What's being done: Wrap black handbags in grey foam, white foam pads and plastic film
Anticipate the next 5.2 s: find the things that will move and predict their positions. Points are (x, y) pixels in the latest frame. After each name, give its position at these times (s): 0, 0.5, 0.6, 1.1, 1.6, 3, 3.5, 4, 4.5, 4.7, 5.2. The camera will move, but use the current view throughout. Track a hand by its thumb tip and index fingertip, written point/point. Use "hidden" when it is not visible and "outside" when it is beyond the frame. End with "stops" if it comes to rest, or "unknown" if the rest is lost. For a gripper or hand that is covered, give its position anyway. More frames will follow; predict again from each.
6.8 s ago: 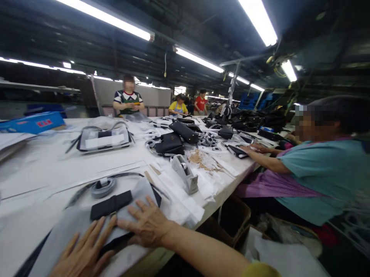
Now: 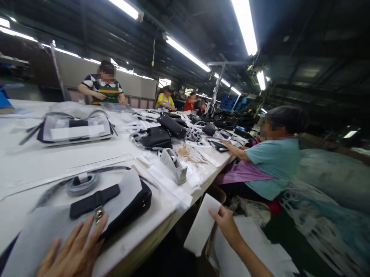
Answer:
white foam pad: (202, 224) (178, 210) (172, 206) (136, 185) (88, 219) (99, 221) (101, 220) (104, 219) (100, 219) stops
left hand: (100, 246)/(105, 217) (95, 245)/(105, 217) (93, 246)/(106, 220) (100, 244)/(107, 221) (101, 244)/(107, 219) (66, 249)/(75, 238) (77, 252)/(91, 230) (88, 249)/(96, 226) (107, 222)/(111, 208) (110, 223)/(108, 208) (108, 223)/(114, 212)

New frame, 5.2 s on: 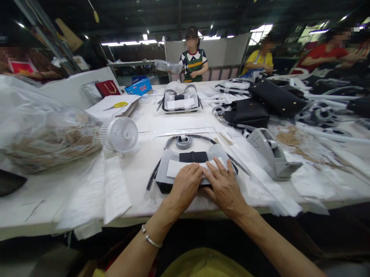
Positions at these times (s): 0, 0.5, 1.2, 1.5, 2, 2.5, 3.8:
left hand: (201, 176)/(204, 170) (197, 179)/(201, 170) (194, 176)/(198, 167) (194, 176)/(198, 167) (197, 177)/(201, 171) (194, 181)/(196, 170) (193, 186)/(195, 170)
right hand: (204, 183)/(201, 168) (207, 188)/(201, 171) (224, 152)/(223, 148) (219, 154)/(219, 146) (218, 151)/(216, 144) (201, 178)/(196, 173) (199, 186)/(193, 169)

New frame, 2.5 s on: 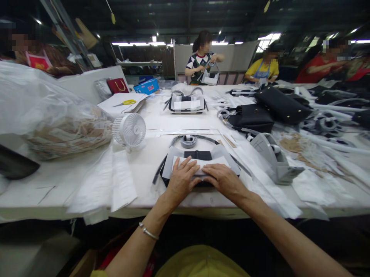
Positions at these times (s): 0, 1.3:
right hand: (205, 176)/(201, 170) (203, 183)/(197, 166)

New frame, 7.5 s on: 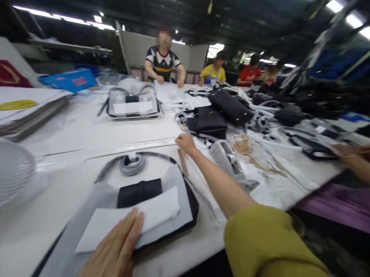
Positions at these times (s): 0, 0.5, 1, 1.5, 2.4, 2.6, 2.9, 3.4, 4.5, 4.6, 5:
black handbag with grey foam wrap: (136, 212) (127, 211) (103, 193) (110, 188) (112, 186) (115, 191) (118, 190) (133, 204) (143, 205) stops
white foam pad: (132, 219) (61, 242) hidden hidden hidden hidden hidden (120, 210) (144, 214) stops
clear plastic film strip: (202, 175) (212, 145) (251, 191) (191, 199) (181, 220) (182, 219) (185, 231) (177, 245) (185, 244) stops
left hand: (124, 242)/(145, 217) (83, 259)/(99, 219) (70, 249)/(70, 226) (73, 246)/(71, 229) (82, 240)/(77, 226) (85, 240)/(80, 226) (86, 240)/(80, 225) (108, 241)/(124, 210) (142, 234)/(151, 211) stops
right hand: (173, 132)/(175, 132) (218, 114)/(213, 112) (243, 171)/(236, 167) (172, 173)/(171, 174) (169, 214)/(170, 210) (177, 199)/(173, 201) (168, 212)/(168, 195) (165, 209)/(162, 200) (163, 166)/(163, 161) (163, 166)/(162, 163) (162, 164)/(164, 164)

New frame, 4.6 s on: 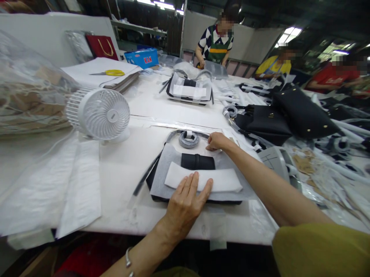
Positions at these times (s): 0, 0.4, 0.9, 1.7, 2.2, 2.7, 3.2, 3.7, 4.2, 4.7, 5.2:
clear plastic film strip: (217, 219) (218, 217) (217, 217) (218, 180) (217, 187) (216, 183) (216, 184) (217, 195) (217, 208) (216, 216) (216, 216)
left hand: (201, 193)/(211, 180) (201, 193)/(210, 181) (201, 193)/(210, 181) (200, 193)/(210, 184) (199, 194)/(214, 183) (201, 203)/(213, 189) (215, 193)/(217, 189) (209, 196)/(223, 192) (218, 210)/(225, 194) (216, 207)/(227, 192) (215, 207)/(226, 190)
right hand: (209, 150)/(209, 148) (209, 148)/(210, 149) (206, 148)/(207, 137) (219, 173)/(218, 170) (221, 195)/(214, 190) (214, 214)/(214, 195) (212, 214)/(213, 195) (235, 232)/(224, 217) (230, 246)/(218, 233) (252, 177)/(250, 178) (230, 158)/(232, 163)

